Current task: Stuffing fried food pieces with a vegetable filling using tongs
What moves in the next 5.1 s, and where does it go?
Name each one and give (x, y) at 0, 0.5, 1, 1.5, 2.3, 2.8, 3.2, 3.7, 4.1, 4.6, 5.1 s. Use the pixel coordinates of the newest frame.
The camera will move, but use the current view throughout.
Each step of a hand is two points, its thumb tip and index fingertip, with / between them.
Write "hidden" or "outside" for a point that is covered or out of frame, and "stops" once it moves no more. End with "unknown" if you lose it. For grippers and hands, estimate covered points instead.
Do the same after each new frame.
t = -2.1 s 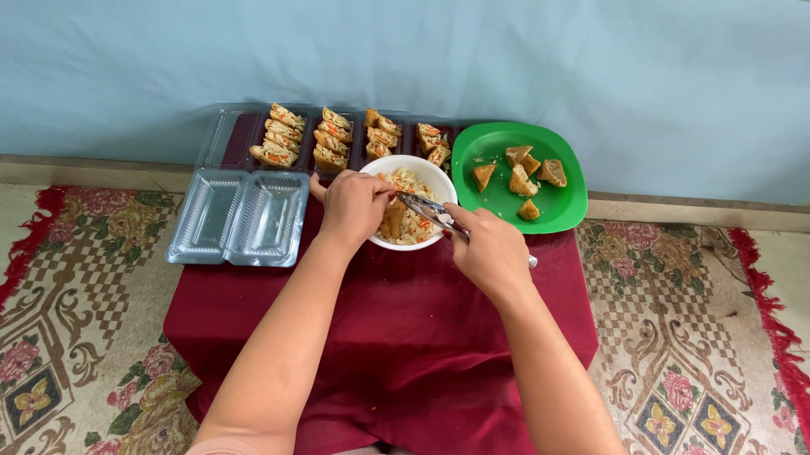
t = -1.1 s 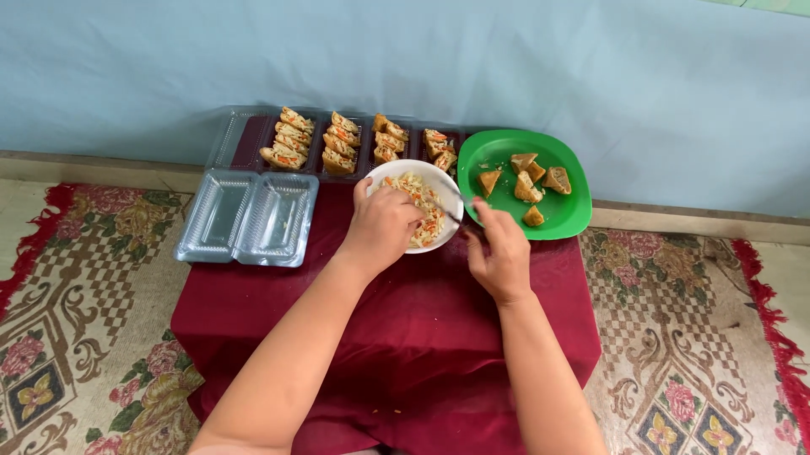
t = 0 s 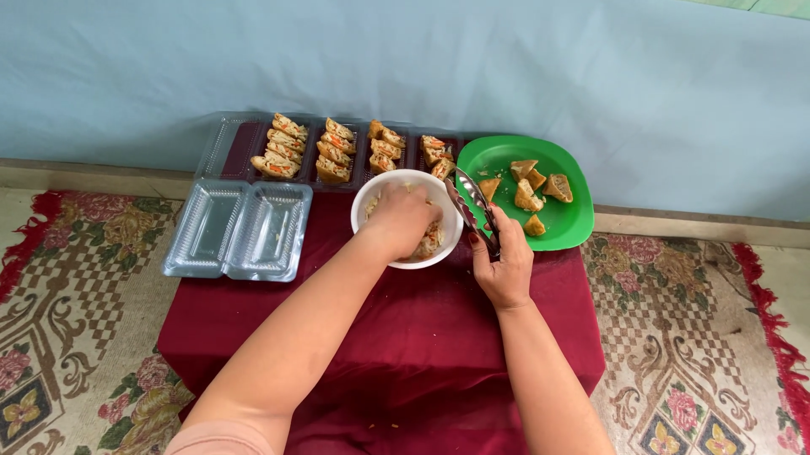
metal tongs: (476, 214) (476, 212) (472, 216) (468, 216) (452, 224) (472, 211) (480, 222) (481, 219) (466, 227) (456, 215) (448, 195)
fried tofu triangle: (394, 241) (394, 241) (391, 232) (383, 196) (353, 181) (337, 188) (345, 186) (352, 187) (352, 183) (354, 183) (375, 183)
left hand: (416, 227)/(434, 218) (413, 215)/(423, 207) (377, 247)/(389, 215) (374, 216)/(386, 175) (379, 204)/(356, 166) (380, 207)/(358, 168) (382, 205)/(361, 167) (384, 207)/(363, 167) (383, 210)/(363, 167) (384, 209)/(361, 166) (394, 219)/(373, 179)
right hand: (470, 233)/(491, 205) (469, 230)/(490, 204) (466, 233)/(484, 206) (465, 235)/(480, 207) (465, 250)/(466, 214) (479, 251)/(482, 197) (470, 257)/(500, 213) (465, 252)/(491, 221) (485, 247)/(470, 207) (471, 226)/(455, 207) (459, 211)/(450, 184)

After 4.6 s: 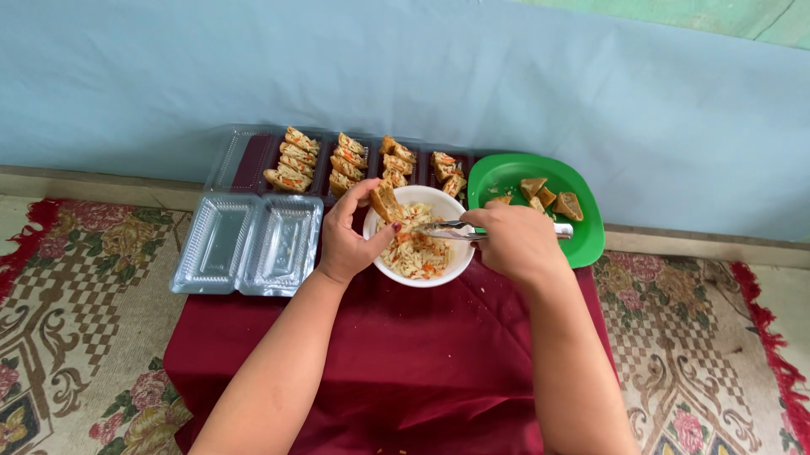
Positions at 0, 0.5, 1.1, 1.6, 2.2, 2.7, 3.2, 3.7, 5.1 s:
metal tongs: (471, 231) (465, 212) (464, 215) (468, 237) (470, 234) (471, 227) (472, 224) (473, 224) (473, 238)
fried tofu triangle: (386, 203) (397, 210) (396, 210) (397, 208) (395, 217) (402, 209) (412, 213) (399, 218) (401, 209)
left hand: (401, 225)/(378, 181) (410, 235)/(389, 194) (411, 230)/(392, 189) (406, 228)/(394, 203) (399, 228)/(405, 199) (399, 236)/(406, 235) (410, 240)/(414, 238) (413, 218)/(414, 218) (417, 237)/(416, 228)
right hand: (486, 242)/(470, 222) (476, 228)/(467, 201) (482, 235)/(473, 202) (490, 254)/(468, 227) (505, 251)/(478, 226) (496, 250)/(476, 215) (498, 251)/(479, 212) (502, 248)/(483, 213) (508, 256)/(477, 229)

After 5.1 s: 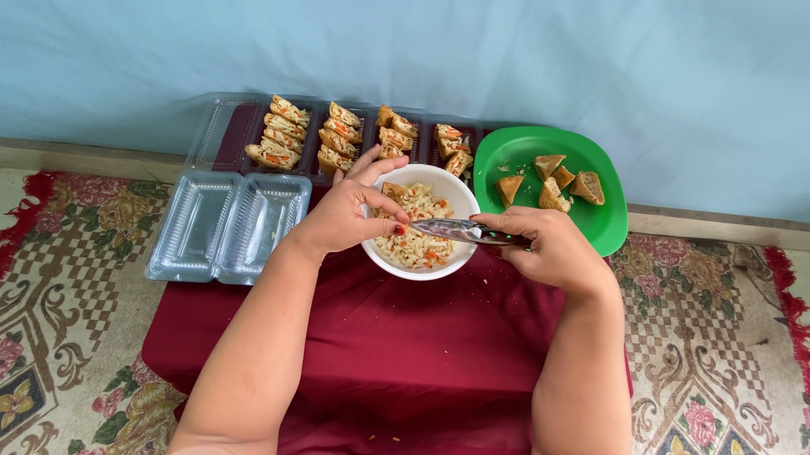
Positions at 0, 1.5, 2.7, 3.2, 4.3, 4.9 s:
metal tongs: (471, 233) (470, 233) (454, 206) (468, 200) (461, 216) (465, 191)
left hand: (407, 229)/(406, 219) (387, 177)/(390, 170) (406, 219)/(392, 141) (399, 205)/(392, 161) (402, 200)/(386, 176) (400, 216)/(388, 163)
right hand: (509, 254)/(475, 222) (499, 257)/(473, 221) (479, 239)/(463, 198) (496, 231)/(485, 189) (499, 236)/(472, 216) (509, 215)/(481, 177)

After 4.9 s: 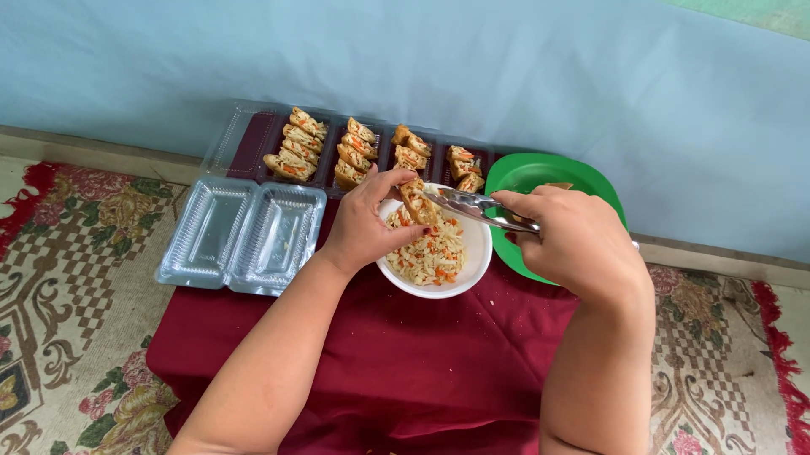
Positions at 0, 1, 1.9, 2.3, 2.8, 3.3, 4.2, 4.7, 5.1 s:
metal tongs: (487, 211) (498, 234) (486, 211) (482, 212) (495, 222) (501, 225) (502, 231) (484, 242) (463, 250)
left hand: (420, 230)/(413, 178) (422, 219)/(418, 202) (421, 233)/(411, 174) (421, 233)/(413, 177) (416, 233)/(418, 214) (415, 231)/(417, 214) (417, 228)/(418, 205) (424, 217)/(420, 200) (422, 215)/(403, 180)
right hand: (530, 237)/(504, 198) (537, 267)/(514, 221) (524, 241)/(506, 197) (519, 241)/(505, 204) (537, 255)/(509, 207) (544, 260)/(520, 212) (547, 267)/(518, 216) (525, 268)/(492, 234) (493, 262)/(484, 258)

